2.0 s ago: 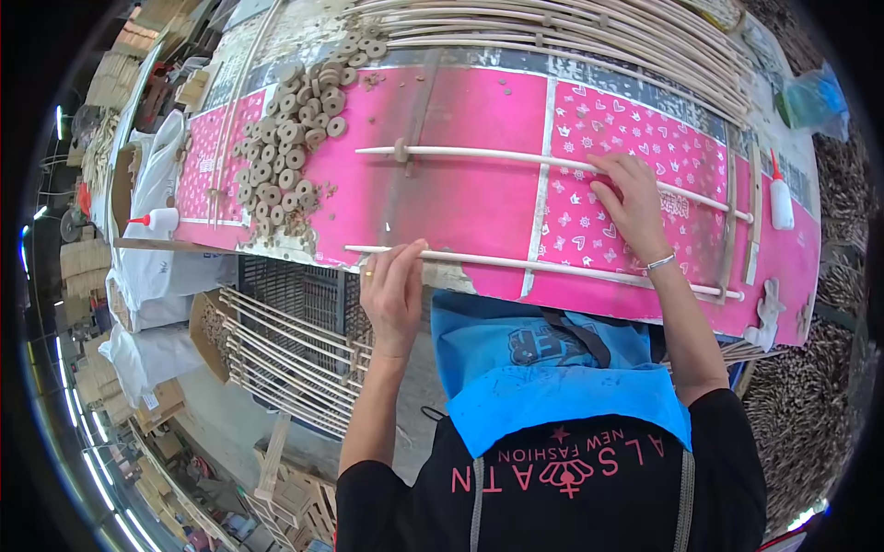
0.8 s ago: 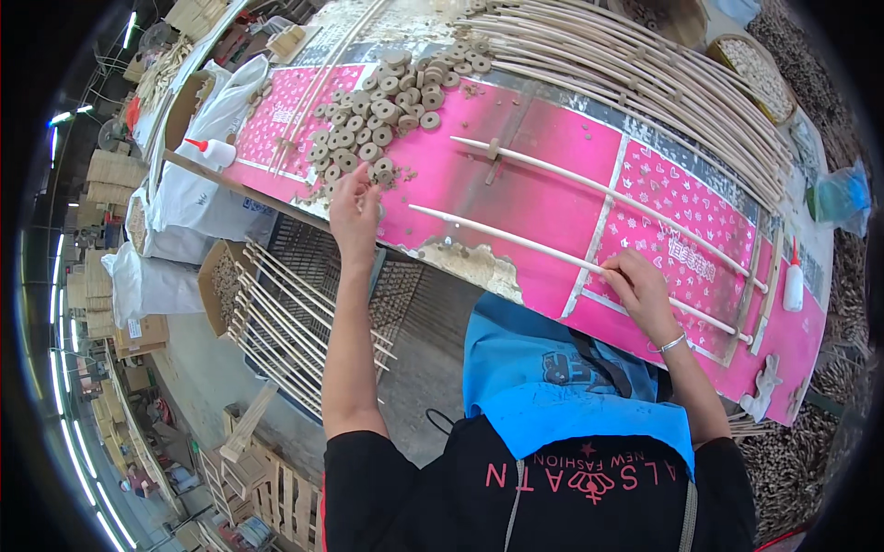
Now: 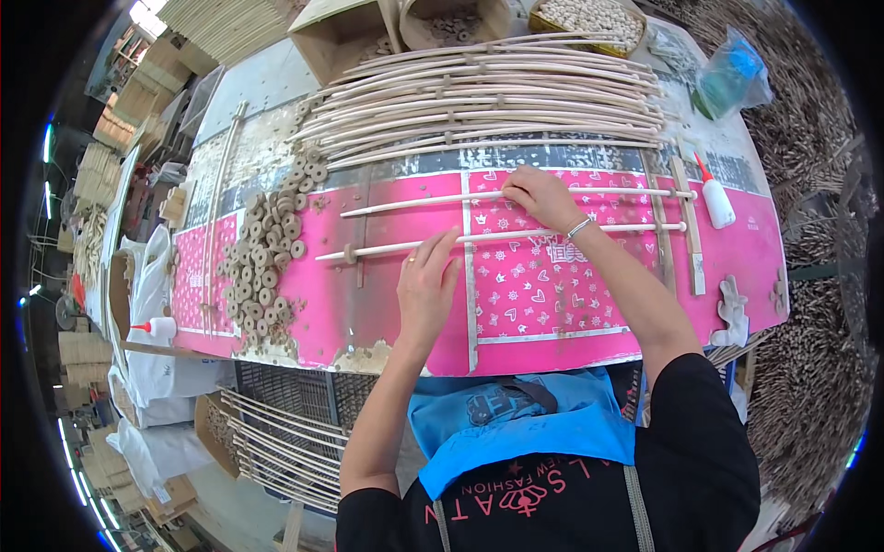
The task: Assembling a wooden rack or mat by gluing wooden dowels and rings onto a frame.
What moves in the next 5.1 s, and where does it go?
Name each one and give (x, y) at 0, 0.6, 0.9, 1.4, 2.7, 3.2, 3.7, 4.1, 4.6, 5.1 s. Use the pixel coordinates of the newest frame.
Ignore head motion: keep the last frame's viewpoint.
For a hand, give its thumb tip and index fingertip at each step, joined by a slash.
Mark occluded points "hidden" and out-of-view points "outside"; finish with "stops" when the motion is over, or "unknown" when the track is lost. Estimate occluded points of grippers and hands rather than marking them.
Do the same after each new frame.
wooden dowel with ball tip: (518, 193) (524, 198) (524, 198) (524, 198) (524, 198) (524, 198) (525, 197) (518, 192) (478, 191) (472, 200)
white glue bottle with red nozzle: (717, 200) (713, 192) (717, 204) (488, 151) (435, 174) (715, 203) stops
small wooden ring: hidden hidden hidden hidden hidden hidden hidden (289, 226) (282, 222) (274, 241)
left hand: (455, 262)/(454, 231) (463, 223)/(455, 190) (474, 229)/(464, 196) (485, 227)/(463, 195) (473, 233)/(455, 206) (464, 226)/(456, 194) (483, 223)/(466, 194) (310, 228)/(294, 219) (289, 230)/(284, 223) (268, 248)/(277, 237)
right hand: (505, 191)/(507, 189) (696, 190)/(714, 179) (714, 217)/(723, 206) (514, 173)/(504, 131) (457, 188)/(449, 154) (712, 216)/(727, 213) (586, 194)/(582, 175) (568, 187)/(563, 181) (543, 181)/(536, 175) (545, 192)/(537, 185)

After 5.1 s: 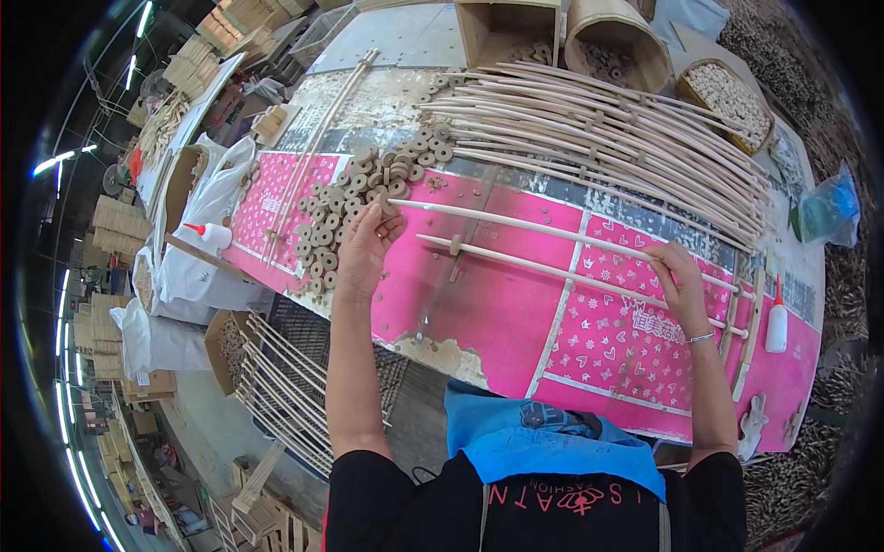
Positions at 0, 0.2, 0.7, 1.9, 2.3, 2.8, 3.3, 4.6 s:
wooden dowel with ball tip: (580, 237) (578, 244) (583, 270) (602, 298) (599, 302) (592, 303) (612, 308) (600, 300)
small wooden ring: (383, 201) (379, 218) (408, 242) (429, 250) (442, 258) (444, 263) (432, 261) (446, 260)
left hand: (375, 207)/(387, 199) (371, 218)/(383, 210) (386, 245)/(396, 239) (405, 266)/(399, 236) (427, 278)/(429, 242) (440, 279)/(441, 250) (421, 249)/(422, 224) (449, 243)/(454, 222)
right hand: (655, 263)/(650, 253) (656, 268)/(651, 257) (638, 296)/(639, 287) (624, 312)/(626, 306) (629, 316)/(634, 311) (626, 314)/(630, 309) (618, 292)/(623, 278) (632, 290)/(632, 284)

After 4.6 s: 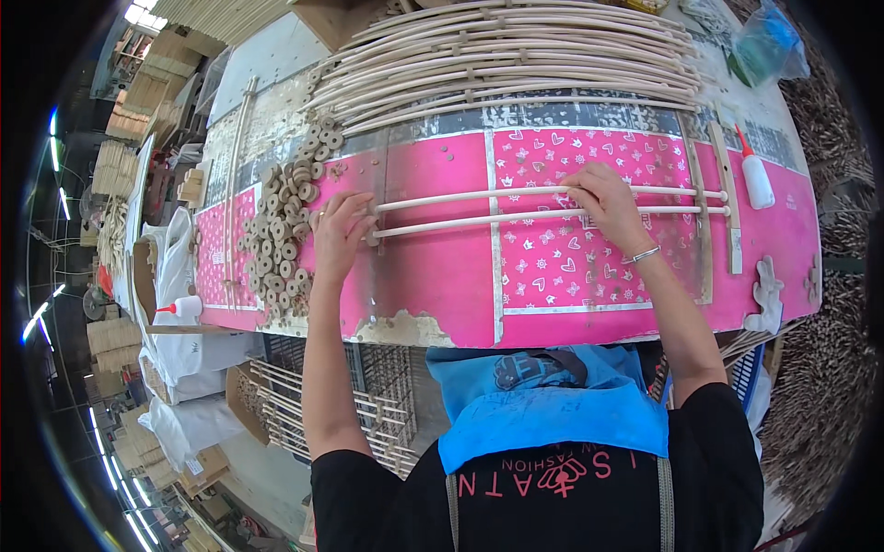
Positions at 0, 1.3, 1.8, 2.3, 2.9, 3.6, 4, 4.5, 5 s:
wooden dowel with ball tip: (539, 214) (580, 210) (613, 212) (613, 212) (613, 212) (538, 209) (530, 213) (292, 417) (326, 469)
wooden dowel with ring: (536, 190) (560, 188) (586, 189) (586, 184) (583, 188) (534, 184) (515, 190) (295, 383) (328, 459)
left hand: (370, 219)/(368, 198) (463, 221)/(464, 178) (533, 194)/(536, 176) (538, 193)/(542, 182) (539, 195)/(550, 181) (549, 209)/(568, 184) (532, 209)/(561, 195) (314, 391)/(297, 374) (369, 473)/(345, 476)
right hand: (572, 191)/(570, 185) (573, 192)/(571, 180) (695, 194)/(692, 186) (688, 191)/(685, 181) (688, 198)/(687, 185) (731, 214)/(728, 202) (714, 198)/(711, 176) (547, 212)/(537, 204) (435, 340)/(425, 340)

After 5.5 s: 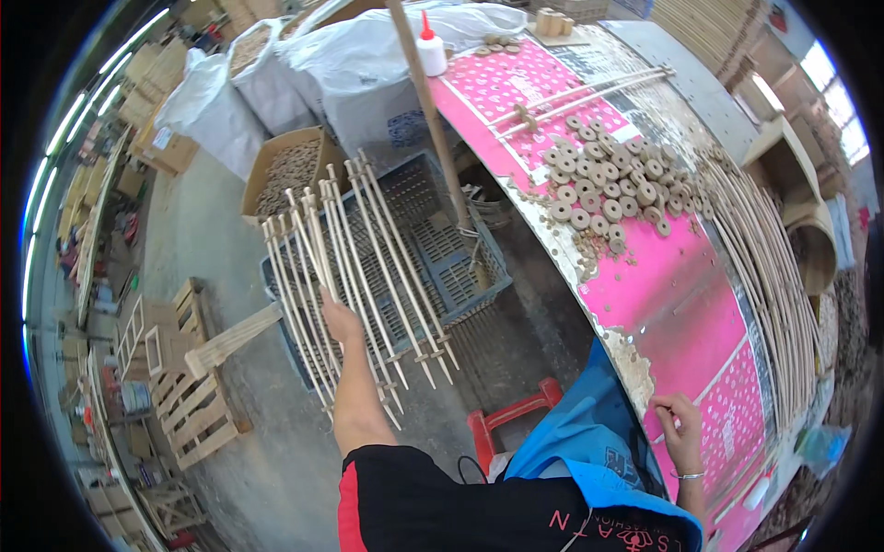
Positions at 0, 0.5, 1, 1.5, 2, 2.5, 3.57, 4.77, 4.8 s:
white work glove: (704, 543) (704, 543) (706, 537) (726, 511) (759, 429) (720, 408) (715, 510) (713, 544) (713, 544)
left hand: (340, 302)/(326, 286) (334, 294)/(323, 275) (424, 276)/(426, 254) (649, 366)/(666, 354) (658, 404)/(675, 402) (633, 411)/(656, 403) (627, 226)/(635, 211) (589, 211)/(585, 201) (592, 211)/(590, 204)
right hand: (660, 412)/(657, 406) (686, 441)/(688, 432) (702, 534)/(713, 535) (718, 512)/(726, 512) (751, 423)/(752, 425) (710, 417)/(713, 413) (714, 513)/(718, 510) (752, 360)/(757, 358) (753, 360)/(757, 359)

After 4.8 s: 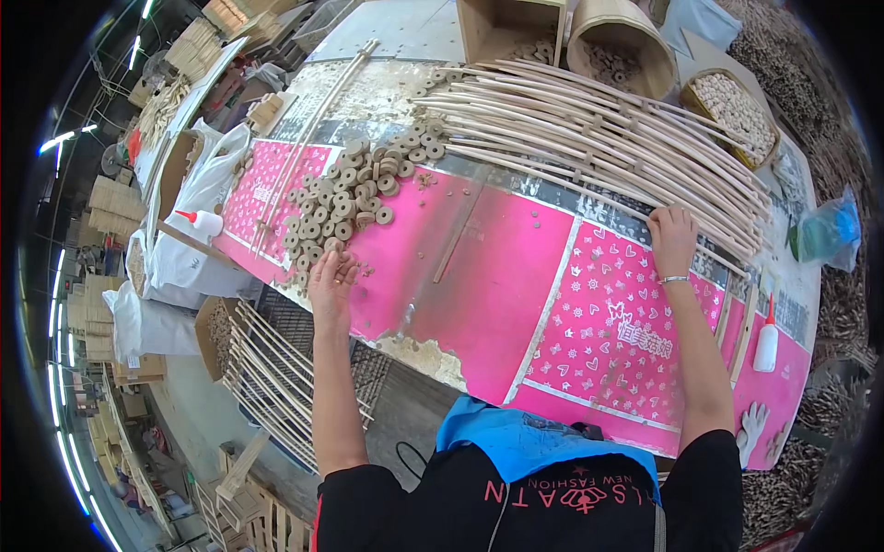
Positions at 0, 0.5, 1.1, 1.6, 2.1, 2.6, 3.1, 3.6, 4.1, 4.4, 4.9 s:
wooden dowel with ball tip: (608, 200) (564, 248) (557, 271) (564, 281) (583, 307) (578, 352) (579, 358) (575, 353) stops
small wooden ring: (333, 247) (365, 217) (382, 233) (432, 229) (454, 252) (452, 270) (450, 288) stops
bunch of wooden dowels: hidden hidden hidden hidden (721, 210) (721, 210) (714, 209) (686, 192) (701, 175) (708, 224) (610, 331)
left hand: (334, 252)/(338, 243) (350, 226)/(364, 219) (377, 229)/(387, 224) (407, 241)/(413, 236) (449, 252)/(458, 227) (587, 190)/(626, 154) (575, 195)/(628, 165) (573, 179)/(633, 154) (590, 148)/(652, 124) (578, 190)/(638, 162) (513, 293)/(565, 261)
right hand: (653, 222)/(657, 218) (636, 274)/(638, 265) (615, 291)/(618, 282) (599, 301)/(603, 292) (596, 318)/(600, 313) (593, 353)/(598, 349) (593, 349)/(594, 342) (591, 345)/(593, 340) (589, 342)/(591, 336) (588, 346)/(590, 339) (585, 356)/(588, 349)

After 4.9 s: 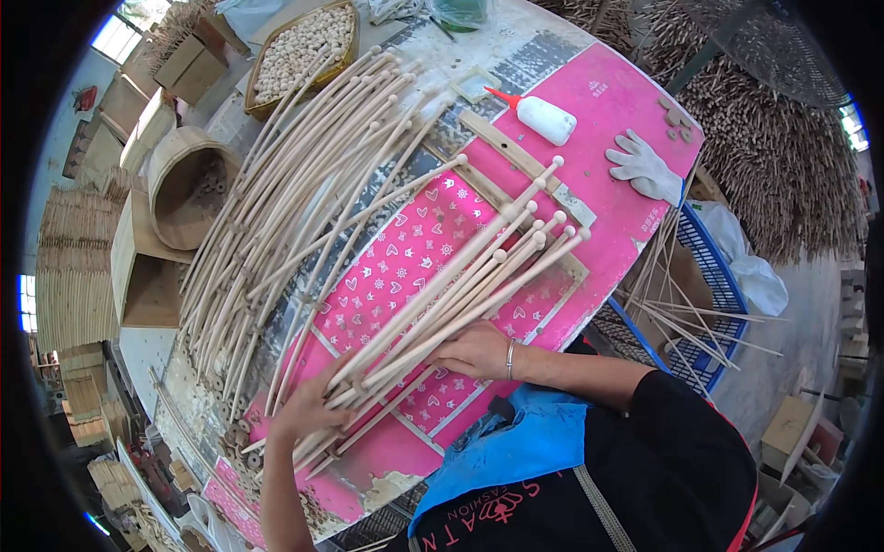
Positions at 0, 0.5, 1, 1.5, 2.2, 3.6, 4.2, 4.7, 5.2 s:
bunch of wooden dowels: (428, 324) (407, 317) (404, 338) (400, 328) stops
wooden dowel with ring: (338, 230) (338, 230) (338, 230) (326, 240) (340, 246) (348, 265) (350, 276) (347, 281) (323, 265)
left hand: (349, 414)/(343, 348) (299, 350)/(292, 322) (312, 325)/(287, 279) (316, 334)/(318, 298) (273, 316)/(287, 310) (255, 396)/(250, 380) (252, 401)/(249, 388) (256, 416)/(251, 403) (229, 400)/(224, 385)
right hand: (439, 364)/(434, 358) (426, 274)/(414, 255) (415, 307)/(406, 304) (369, 218)/(363, 212) (381, 216)/(371, 215) (370, 248)/(354, 250) (392, 200)/(385, 187) (431, 202)/(425, 200) (392, 193)/(389, 188)

